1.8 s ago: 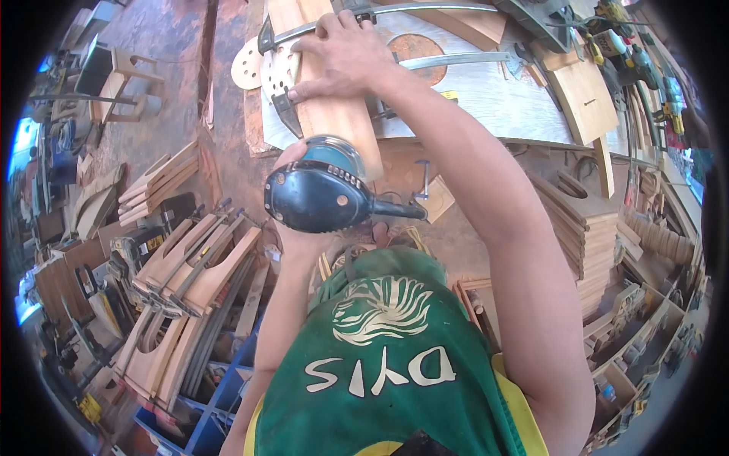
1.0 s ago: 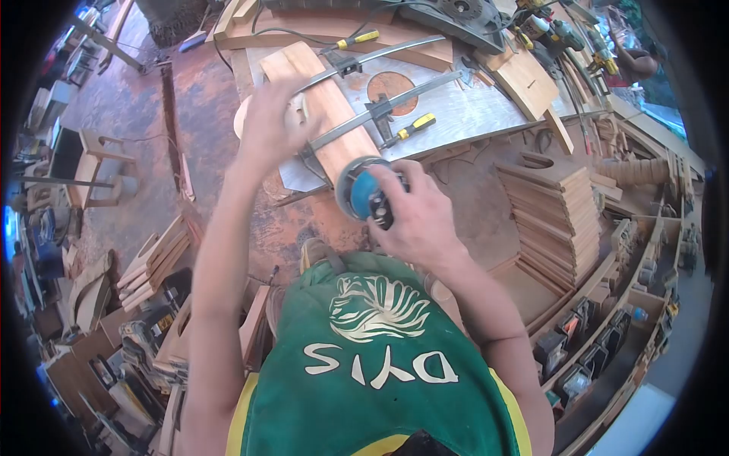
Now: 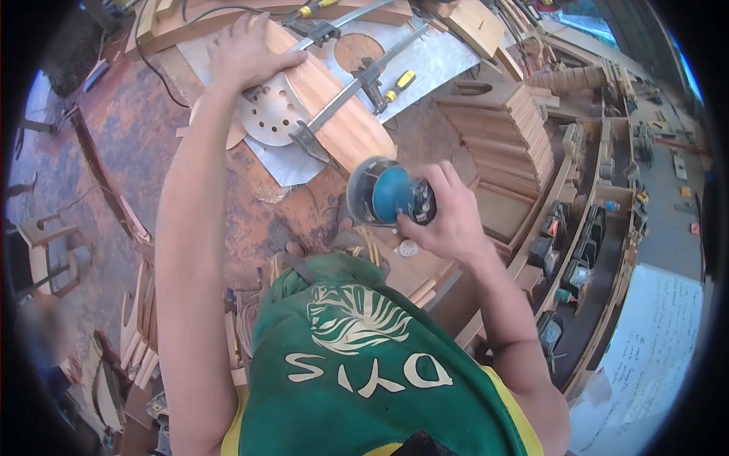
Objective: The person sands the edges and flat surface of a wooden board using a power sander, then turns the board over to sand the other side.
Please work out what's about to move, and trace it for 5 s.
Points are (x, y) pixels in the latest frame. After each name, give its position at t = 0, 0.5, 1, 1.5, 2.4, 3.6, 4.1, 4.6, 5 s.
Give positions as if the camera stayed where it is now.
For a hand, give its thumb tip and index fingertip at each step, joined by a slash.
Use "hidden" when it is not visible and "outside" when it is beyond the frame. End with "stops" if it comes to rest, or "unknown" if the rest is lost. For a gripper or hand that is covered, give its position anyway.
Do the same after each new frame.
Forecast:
blue and black orbital power sander: (390, 194) (381, 178) (385, 182) (395, 155) (393, 136) (420, 178) (408, 200) (422, 179) (429, 159)
left hand: (297, 57)/(262, 12) (297, 58)/(265, 11) (295, 58)/(261, 12) (297, 56)/(263, 13) (298, 58)/(266, 13) (307, 52)/(266, 10) stops
right hand: (405, 216)/(413, 176) (400, 203)/(403, 162) (403, 205)/(403, 165) (407, 175)/(416, 137) (406, 151)/(412, 112) (427, 190)/(448, 165) (415, 213)/(428, 187) (426, 195)/(448, 170) (433, 173)/(456, 149)

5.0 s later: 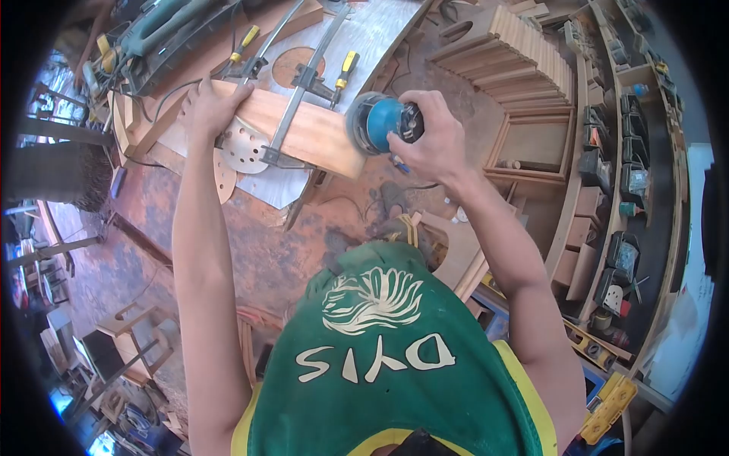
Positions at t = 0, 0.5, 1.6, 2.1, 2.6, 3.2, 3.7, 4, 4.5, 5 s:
blue and black orbital power sander: (384, 123) (374, 150) (377, 181) (382, 167) (380, 171) (385, 181) stops
right hand: (395, 134)/(405, 100) (388, 159)/(394, 122) (391, 203)/(401, 171) (398, 203)/(393, 173) (400, 203)/(395, 184) (402, 209)/(405, 188) (401, 210)/(408, 179) (401, 207)/(404, 179) (399, 204)/(399, 176) (394, 202)/(394, 176)

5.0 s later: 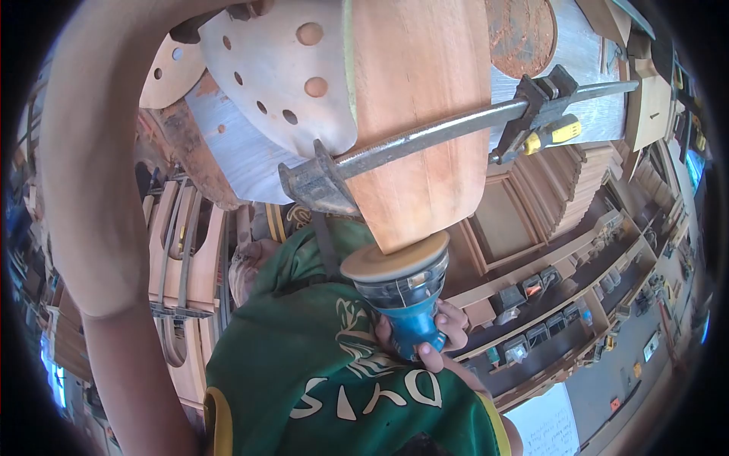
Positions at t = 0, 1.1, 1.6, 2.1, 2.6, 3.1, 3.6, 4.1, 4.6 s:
blue and black orbital power sander: (406, 298) (429, 301) (421, 294) (395, 282) (397, 280) (407, 286) (428, 295) (411, 290) (417, 292)
right hand: (386, 306)/(422, 351) (405, 365)/(421, 364) (406, 349)/(419, 358) (375, 304)/(423, 332) (377, 300)/(434, 315) (392, 303)/(446, 325) (411, 337)/(430, 357) (397, 325)/(417, 335) (402, 328)/(421, 339)

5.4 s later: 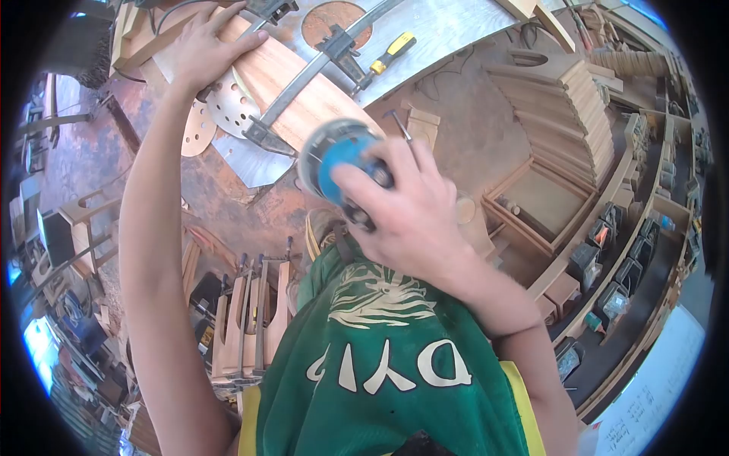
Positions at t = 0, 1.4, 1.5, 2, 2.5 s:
blue and black orbital power sander: (346, 169) (415, 155) (420, 149) (416, 151) (404, 164)
right hand: (355, 210)/(340, 180) (424, 180)/(445, 149) (425, 177)/(446, 146) (425, 178)/(444, 147) (415, 188)/(432, 157)

